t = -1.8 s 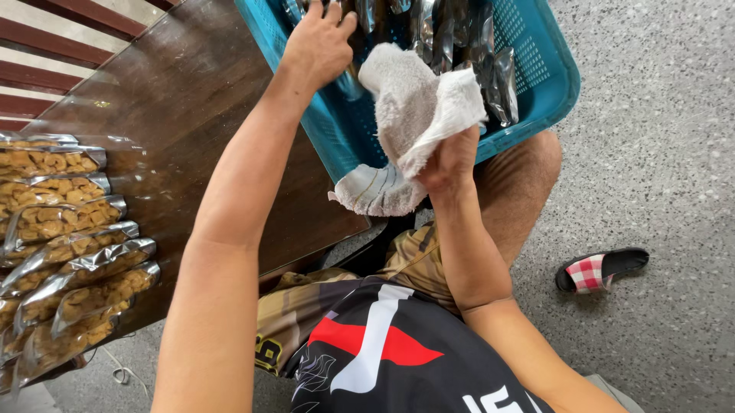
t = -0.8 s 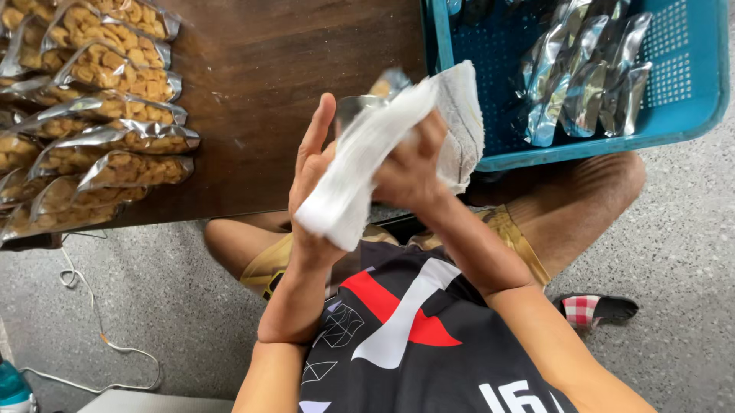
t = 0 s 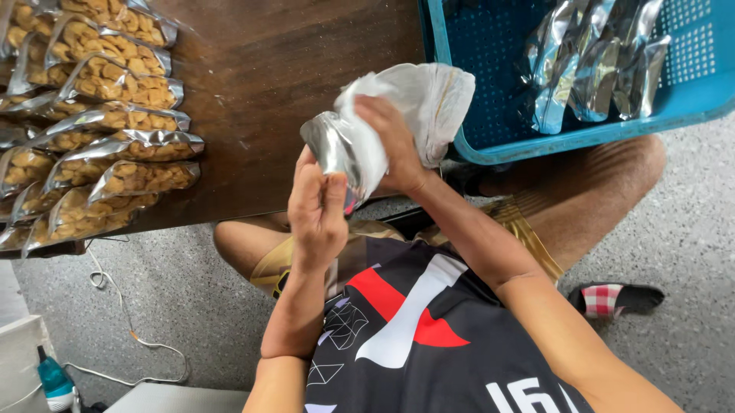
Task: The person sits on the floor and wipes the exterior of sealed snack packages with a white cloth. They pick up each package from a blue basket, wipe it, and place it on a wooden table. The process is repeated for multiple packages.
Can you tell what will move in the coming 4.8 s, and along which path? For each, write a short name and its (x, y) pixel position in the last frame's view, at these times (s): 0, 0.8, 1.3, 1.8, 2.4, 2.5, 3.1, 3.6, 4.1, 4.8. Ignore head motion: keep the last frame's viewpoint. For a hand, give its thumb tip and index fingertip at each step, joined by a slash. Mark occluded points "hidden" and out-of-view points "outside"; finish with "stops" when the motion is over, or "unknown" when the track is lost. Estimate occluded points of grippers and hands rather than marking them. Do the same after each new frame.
white cloth: (404, 115) (386, 130) (382, 130) (388, 134) (387, 134) (386, 135) (383, 125) (343, 155) (271, 202) (701, 17)
foil snack package: (333, 151) (321, 155) (324, 151) (328, 146) (334, 139) (330, 146) (312, 166) (288, 186) (173, 226) (127, 216)
left hand: (341, 174)/(341, 181) (335, 169)/(299, 144) (360, 174)/(337, 145) (328, 132)/(315, 132) (344, 128)/(339, 140) (352, 130)/(342, 139) (350, 146)/(342, 147) (331, 183)/(273, 172) (213, 208)/(152, 215) (191, 194)/(170, 204)
right hand: (342, 167)/(350, 111) (370, 150)/(367, 130) (361, 165)/(363, 152) (378, 147)/(373, 150) (365, 163)/(364, 144) (366, 158)/(365, 143) (360, 163)/(364, 152) (357, 176)/(334, 162) (285, 188)/(266, 172) outside

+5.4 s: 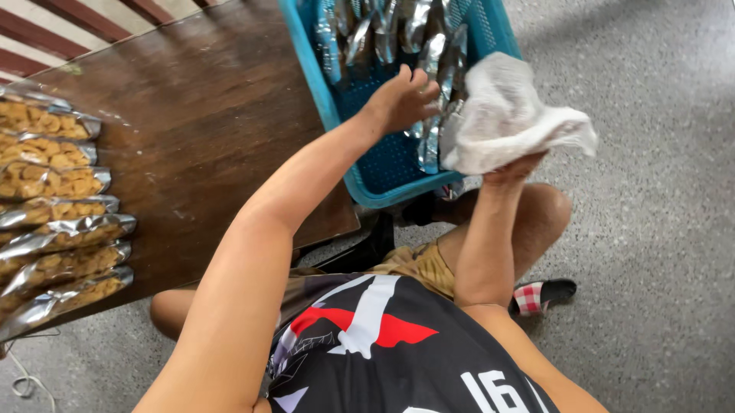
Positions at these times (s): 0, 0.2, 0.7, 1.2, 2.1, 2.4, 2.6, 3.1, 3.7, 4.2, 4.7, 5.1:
white cloth: (511, 117) (486, 118) (413, 149) (327, 198) (324, 219) (297, 227) (320, 225) (320, 216) (311, 226) (324, 211) (323, 209) (312, 219)
foil snack package: hidden (417, 104) (378, 114) (258, 222) (215, 252) (241, 253) (257, 253) (246, 230) (253, 223) (257, 238) (249, 238) (235, 225)
left hand: (411, 109)/(430, 100) (405, 92)/(404, 82) (377, 188)/(364, 188) (258, 254)/(254, 267) (249, 259)/(215, 230) (280, 249)/(256, 234) (272, 252)/(245, 239) (247, 229)/(222, 210) (251, 215)/(252, 221) (285, 227)/(279, 223) (269, 235)/(257, 227) (251, 233)/(214, 214)
right hand: (529, 106)/(547, 94) (485, 112)/(496, 100) (354, 155)/(358, 123) (272, 237)/(261, 207) (275, 251)/(269, 246) (274, 247)/(260, 222) (285, 257)/(270, 228) (287, 241)/(278, 212) (280, 257)/(276, 223) (296, 231)/(294, 220) (302, 244)/(293, 227) (292, 246)/(285, 223)

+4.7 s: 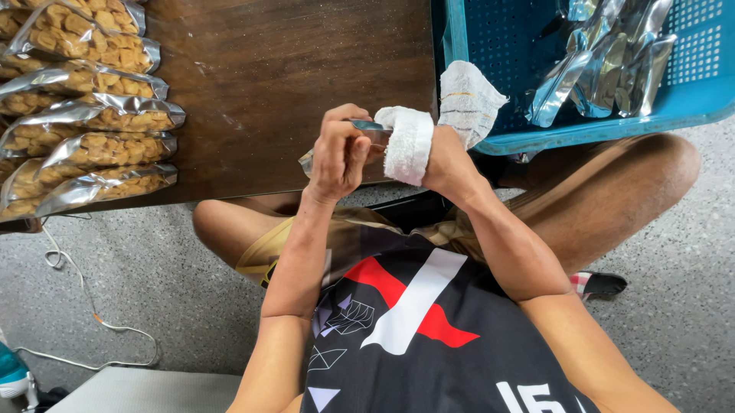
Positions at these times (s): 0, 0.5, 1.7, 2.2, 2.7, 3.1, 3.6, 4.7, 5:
white cloth: (431, 126) (426, 133) outside outside outside (565, 42) (607, 48) (415, 49) (384, 49)
foil snack package: (350, 140) (329, 122) hidden hidden hidden hidden hidden hidden hidden
foil snack package: hidden hidden hidden hidden hidden hidden hidden (361, 24) (322, 22)
left hand: (374, 141)/(361, 128) (343, 136)/(309, 104) unknown
right hand: (395, 162)/(391, 140) (394, 160)/(391, 132) outside outside outside (563, 19)/outside (586, 52)/(637, 19) (341, 65)/(353, 6) (337, 86)/outside

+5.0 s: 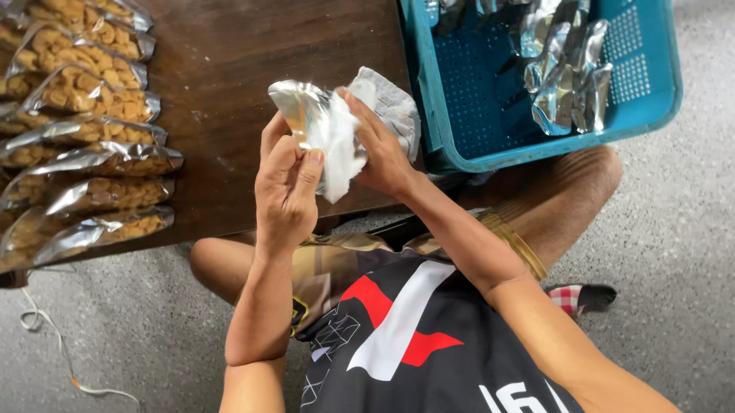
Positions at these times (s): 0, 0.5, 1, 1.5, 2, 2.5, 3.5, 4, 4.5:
white cloth: (362, 132) (382, 137) (380, 144) (385, 143) (368, 143) (375, 145) (378, 146) (391, 143) (412, 147)
foil snack package: (304, 117) (328, 138) (333, 145) (336, 165) (329, 161) (323, 157) (301, 178) (265, 108) (171, 21)
left hand: (316, 153)/(324, 151) (332, 163)/(344, 151) (288, 176)/(291, 137) (339, 180)/(317, 151) (348, 182)/(339, 158) (330, 144)/(322, 152) (355, 153)/(345, 157) (219, 84)/(228, 96) outside
right hand: (322, 164)/(343, 92) (333, 160)/(348, 111) (347, 199)/(344, 144) (359, 166)/(352, 145) (346, 166)/(344, 149) (367, 161)/(350, 141) (365, 175)/(362, 157) (390, 153)/(384, 144) (421, 150)/(413, 142)

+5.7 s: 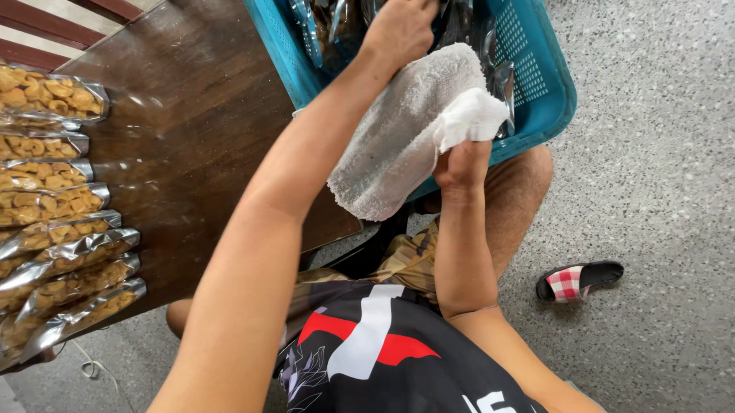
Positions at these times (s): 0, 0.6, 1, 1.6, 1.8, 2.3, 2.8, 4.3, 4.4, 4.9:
white cloth: (413, 126) (280, 200) (272, 198) (290, 178) (279, 195) (291, 206) (306, 216) (308, 198) (305, 201) (310, 204)
foil snack package: hidden hidden (138, 241) (184, 261) (162, 235) (176, 251) (171, 294) (205, 247) (206, 253) (200, 264)
left hand: (419, 33)/(419, 24) (226, 222)/(230, 208) (237, 214)/(246, 211) (238, 234)/(247, 236) (242, 232)/(247, 225) (254, 247)/(255, 239) (223, 277)/(197, 217) (255, 204)/(254, 210) (251, 201)/(253, 206) (275, 206)/(269, 213)
right hand: (434, 112)/(479, 86) (260, 221)/(253, 174) (256, 219)/(242, 197) (249, 211)/(246, 175) (261, 228)/(253, 211) (280, 221)/(268, 202) (291, 261)/(263, 224) (310, 214)/(297, 205) (308, 216)/(294, 205) (300, 211)/(292, 201)

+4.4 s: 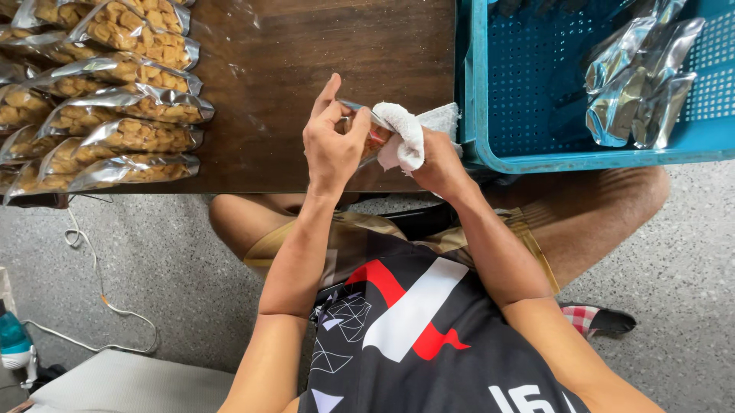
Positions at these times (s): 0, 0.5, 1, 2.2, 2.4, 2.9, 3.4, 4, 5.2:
white cloth: (408, 134) (415, 138) (407, 136) (416, 143) (418, 148) (470, 130) (488, 126) (431, 136) (641, 117)
foil snack package: (363, 130) (357, 139) (339, 153) (370, 141) (365, 156) (206, 3) outside stops
left hand: (364, 110)/(360, 116) (389, 124)/(375, 130) (387, 130)/(381, 129) (375, 147)/(359, 131) (375, 171)/(339, 129) outside (392, 123)/(378, 63) (384, 116)/(413, 107) (624, 11)/(604, 8)
right hand: (404, 151)/(395, 134) (402, 142)/(397, 128) (400, 144)/(402, 131) (407, 154)/(408, 140) (406, 160)/(404, 142) (514, 114)/(479, 94) (502, 148)/(508, 104) (495, 99)/(503, 63) (682, 79)/(688, 60)

